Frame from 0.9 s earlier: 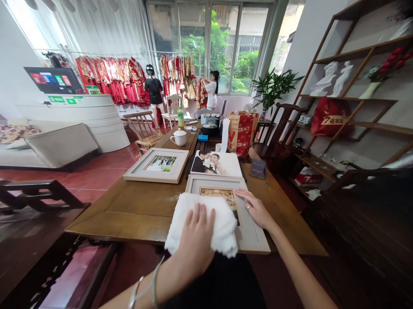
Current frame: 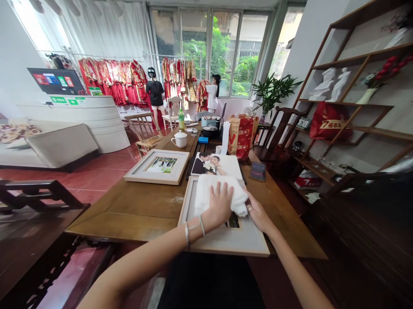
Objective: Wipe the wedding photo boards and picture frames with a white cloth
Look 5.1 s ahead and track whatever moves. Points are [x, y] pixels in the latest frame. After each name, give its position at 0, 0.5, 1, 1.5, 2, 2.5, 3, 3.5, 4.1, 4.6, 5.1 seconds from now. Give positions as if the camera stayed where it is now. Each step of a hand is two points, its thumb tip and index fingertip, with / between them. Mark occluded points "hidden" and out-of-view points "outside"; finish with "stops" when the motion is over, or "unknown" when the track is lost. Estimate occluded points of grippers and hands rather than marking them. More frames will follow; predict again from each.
white folded cloth: [220, 196] [232, 236] [192, 197] [186, 242] [199, 180] [201, 237] [202, 185] [203, 251] [204, 201] [206, 212] [212, 222]
left hand: [229, 210]/[234, 188] [237, 259]/[253, 229] [194, 208]/[210, 192] [174, 279]/[211, 232] [198, 191]/[211, 174] [201, 268]/[223, 227] [203, 198]/[215, 180] [190, 292]/[224, 239] [208, 218]/[220, 197] [209, 234]/[222, 204] [218, 246]/[232, 215]
right hand: [246, 204]/[240, 186] [245, 202]/[238, 189] [245, 204]/[236, 192] stops

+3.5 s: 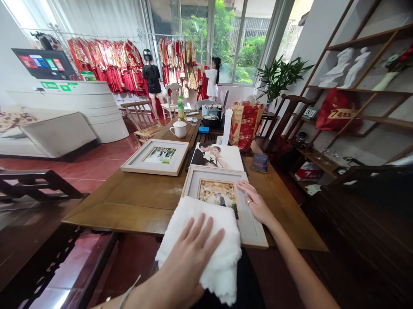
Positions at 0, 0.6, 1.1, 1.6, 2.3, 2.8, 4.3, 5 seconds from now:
white folded cloth: [200, 244] [202, 194] [204, 204] [211, 214] [213, 183] [223, 216] [219, 213] [214, 185]
left hand: [186, 283]/[222, 232] [206, 210]/[219, 189] [207, 226]/[221, 197] [216, 238]/[231, 208] [220, 196]/[226, 176] [230, 235]/[239, 207] [218, 233]/[242, 216] [219, 198]/[232, 183]
right hand: [245, 197]/[234, 185] [245, 197]/[236, 185] [245, 197]/[235, 185] [245, 197]/[236, 185] [245, 198]/[236, 185] [244, 194]/[237, 184] [246, 200]/[243, 186] [245, 199]/[239, 183]

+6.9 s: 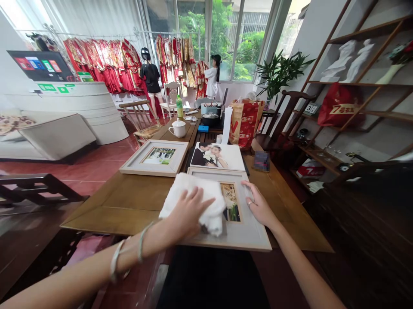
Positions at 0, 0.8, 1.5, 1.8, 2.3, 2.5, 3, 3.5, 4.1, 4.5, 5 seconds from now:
white folded cloth: [194, 201] [200, 179] [205, 196] [208, 183] [215, 226] [214, 189] [221, 244] [219, 177] [222, 194] [226, 185] [234, 234]
left hand: [193, 225]/[214, 200] [203, 192]/[216, 173] [207, 214]/[223, 187] [213, 199]/[222, 180] [221, 248]/[234, 212] [220, 205]/[231, 182] [227, 273]/[245, 233] [221, 190]/[237, 176] [226, 209]/[242, 192] [231, 199]/[242, 186] [242, 262]/[257, 228]
right hand: [247, 198]/[240, 182] [247, 199]/[241, 182] [247, 199]/[241, 183] [247, 200]/[241, 183] [247, 199]/[240, 183] [247, 199]/[241, 182] [247, 199]/[240, 183] [247, 198]/[243, 180] [247, 193]/[246, 177] [246, 194]/[249, 176] [247, 192]/[246, 176]

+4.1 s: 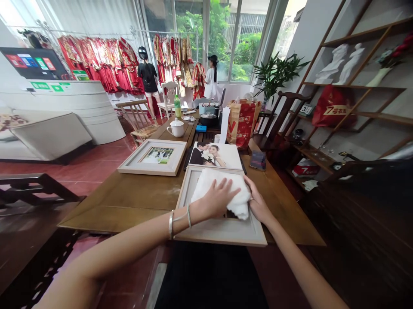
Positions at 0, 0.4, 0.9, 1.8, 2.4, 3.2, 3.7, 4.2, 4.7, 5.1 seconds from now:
white folded cloth: [221, 192] [225, 183] [232, 230] [218, 231] [210, 214] [208, 196] [208, 180] [199, 251] [194, 179] [193, 233]
left hand: [224, 206]/[240, 190] [230, 196]/[240, 184] [240, 257]/[254, 224] [218, 255]/[241, 223] [214, 235]/[233, 209] [215, 214]/[226, 192] [214, 195]/[224, 173] [196, 287]/[228, 242] [199, 191]/[209, 173] [185, 265]/[215, 223]
right hand: [245, 191]/[244, 176] [244, 192]/[247, 174] [244, 190]/[244, 174] [245, 196]/[242, 176] [245, 198]/[239, 178] [244, 197]/[234, 183] stops

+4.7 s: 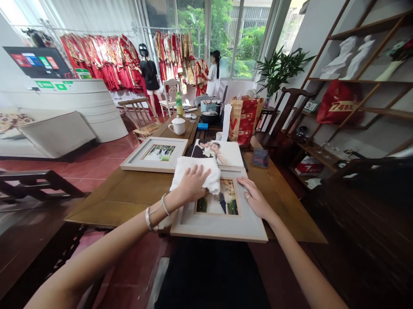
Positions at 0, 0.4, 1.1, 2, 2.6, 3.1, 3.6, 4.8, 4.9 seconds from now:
white folded cloth: [196, 176] [194, 228] [195, 198] [206, 216] [204, 175] [218, 248] [218, 188] [194, 225] [197, 199]
left hand: [200, 188]/[210, 170] [186, 259]/[216, 219] [191, 218]/[213, 194] [202, 236]/[222, 213] [209, 188]/[218, 169] [223, 286]/[241, 238] [222, 202]/[235, 184] [191, 251]/[208, 214] [198, 217]/[210, 192]

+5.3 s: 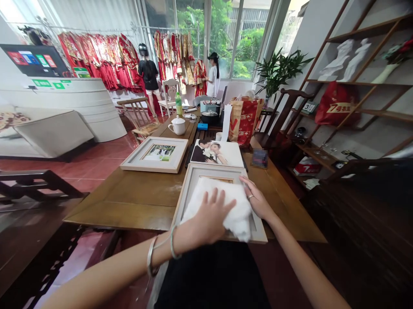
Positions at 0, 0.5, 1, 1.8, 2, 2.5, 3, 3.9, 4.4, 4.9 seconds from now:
white folded cloth: [217, 207] [222, 185] [223, 206] [234, 246] [223, 210] [221, 234] [205, 181] [214, 200] [207, 190] [197, 226]
left hand: [219, 228]/[236, 203] [228, 198]/[236, 177] [223, 223]/[240, 203] [241, 270]/[260, 245] [228, 225]/[236, 207] [229, 245]/[244, 226] [209, 189]/[218, 176] [215, 216]/[234, 199] [213, 198]/[225, 184] [193, 241]/[220, 221]
right hand: [244, 187]/[238, 178] [248, 185]/[242, 174] [253, 184]/[245, 173] [243, 188]/[243, 173] [244, 189]/[239, 178] [244, 190]/[238, 178] stops

